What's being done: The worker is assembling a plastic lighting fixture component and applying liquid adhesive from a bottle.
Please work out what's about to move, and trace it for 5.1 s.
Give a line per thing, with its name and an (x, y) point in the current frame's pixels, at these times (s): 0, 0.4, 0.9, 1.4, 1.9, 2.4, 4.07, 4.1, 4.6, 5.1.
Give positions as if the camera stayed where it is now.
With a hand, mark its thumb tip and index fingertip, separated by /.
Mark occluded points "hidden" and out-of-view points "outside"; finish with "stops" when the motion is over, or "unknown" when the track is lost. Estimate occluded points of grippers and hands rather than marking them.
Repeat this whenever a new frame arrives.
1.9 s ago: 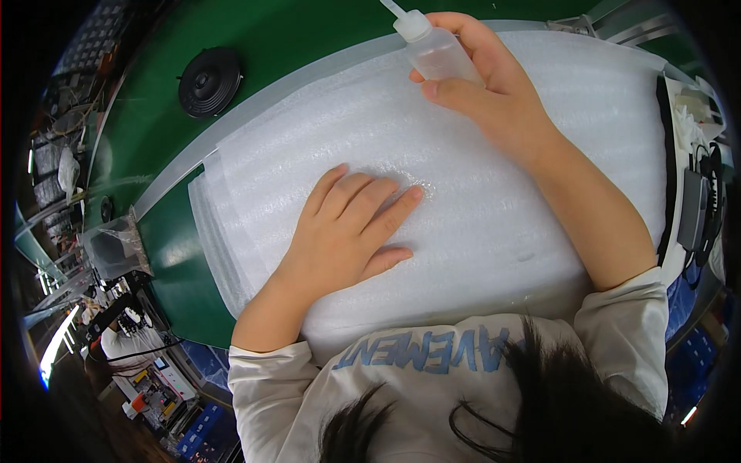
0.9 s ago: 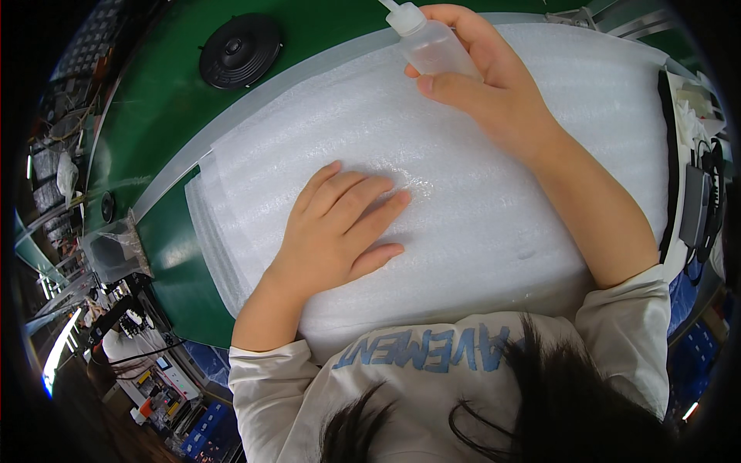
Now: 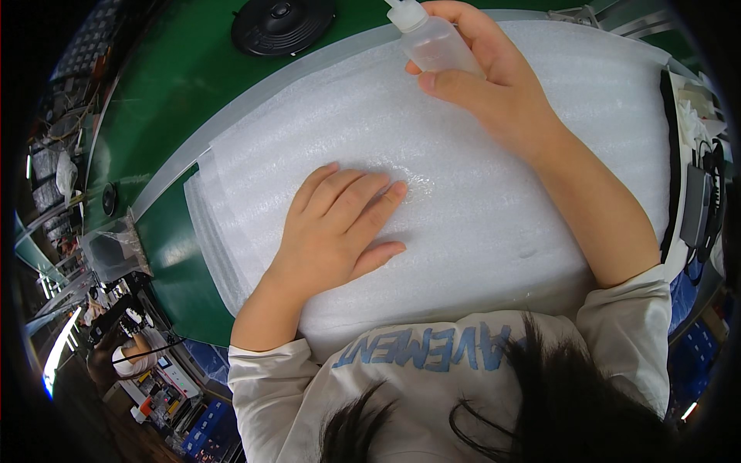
translucent squeeze bottle with nozzle: (435, 46) (434, 46) (435, 47) (434, 48) (439, 46) (454, 47) (433, 51) stops
left hand: (400, 250)/(400, 190) (409, 262)/(406, 184) (409, 264)/(412, 189) (408, 262)/(415, 187) (418, 261)/(424, 183) (422, 255)/(430, 182) (410, 254)/(418, 195) (410, 254)/(417, 195) (402, 251)/(405, 197) (404, 250)/(407, 192)
right hand: (423, 87)/(411, 26) (423, 86)/(411, 26) (423, 84)/(411, 24) (422, 79)/(407, 20) (429, 78)/(419, 20) (443, 78)/(431, 23) (423, 82)/(413, 28) (422, 82)/(413, 28) (419, 81)/(409, 24) (419, 83)/(406, 26)

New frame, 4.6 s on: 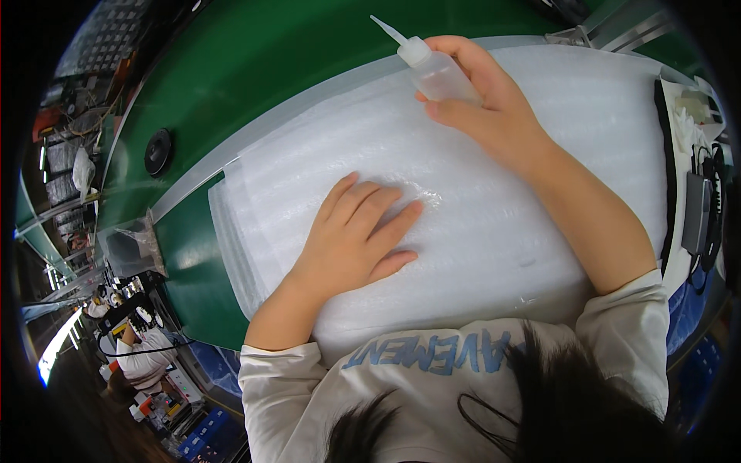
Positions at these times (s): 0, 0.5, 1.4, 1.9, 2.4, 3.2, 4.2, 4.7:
left hand: (413, 259)/(417, 209) (415, 258)/(418, 205) (415, 259)/(421, 205) (418, 262)/(425, 205) (422, 262)/(424, 205) (421, 261)/(421, 203) (426, 286)/(438, 212) (408, 234)/(394, 170)

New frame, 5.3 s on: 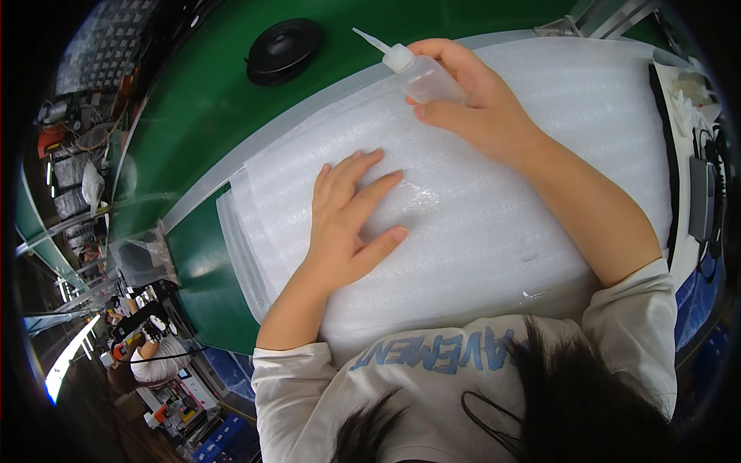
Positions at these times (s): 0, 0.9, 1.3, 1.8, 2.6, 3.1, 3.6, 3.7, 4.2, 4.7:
translucent squeeze bottle with nozzle: (425, 80) (415, 81) (412, 80) (403, 89) (400, 84) (396, 88) (398, 92) (403, 91) (417, 92) (420, 92)
left hand: (403, 232)/(398, 181) (388, 185)/(386, 175) (391, 179)/(386, 170) (385, 182)/(380, 175) (382, 175)/(374, 165) (383, 188)/(383, 164) (385, 192)/(385, 175) (389, 193)/(390, 176) (396, 192)/(399, 176) (400, 189)/(401, 174)
right hand: (420, 110)/(407, 57) (414, 108)/(398, 61) (410, 109)/(394, 62) (407, 118)/(392, 66) (402, 117)/(387, 66) (401, 119)/(386, 70) (401, 122)/(388, 70) (405, 123)/(391, 68) (415, 118)/(401, 66) (418, 118)/(403, 65)

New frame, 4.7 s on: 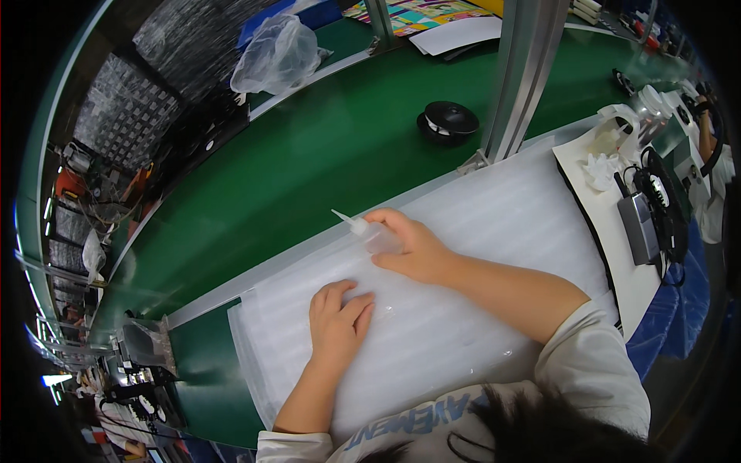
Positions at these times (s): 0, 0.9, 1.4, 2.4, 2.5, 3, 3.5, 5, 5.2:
translucent squeeze bottle with nozzle: (377, 238) (379, 238) (381, 238) (379, 241) (378, 243) (385, 253) (385, 248) hidden (386, 249)
left hand: (370, 309)/(370, 298) (388, 318)/(360, 279) (391, 311)/(363, 273) (384, 313)/(364, 276) (387, 315)/(365, 275) (439, 364)/(407, 315) (444, 368)/(412, 319) (420, 350)/(408, 320) (420, 349)/(407, 320)
right hand: (377, 257)/(365, 220) (378, 258)/(364, 222) (379, 257)/(365, 221) (378, 261)/(364, 225) (376, 265)/(364, 229) (382, 274)/(370, 237) (381, 271)/(371, 235) unknown

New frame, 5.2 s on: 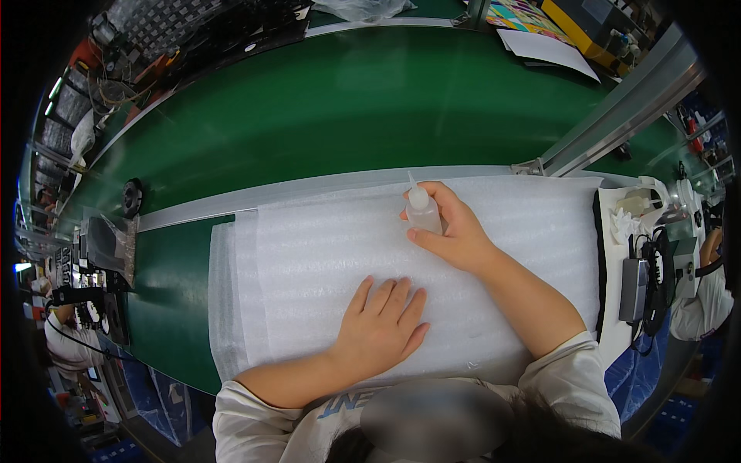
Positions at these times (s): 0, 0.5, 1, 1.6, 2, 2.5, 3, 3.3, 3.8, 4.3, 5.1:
left hand: (420, 328)/(420, 294) (415, 322)/(416, 292) (406, 311)/(404, 280) (405, 318)/(409, 286) (332, 295)/(362, 255) (338, 318)/(348, 272) (390, 275)/(380, 226) (397, 277)/(382, 224) unknown

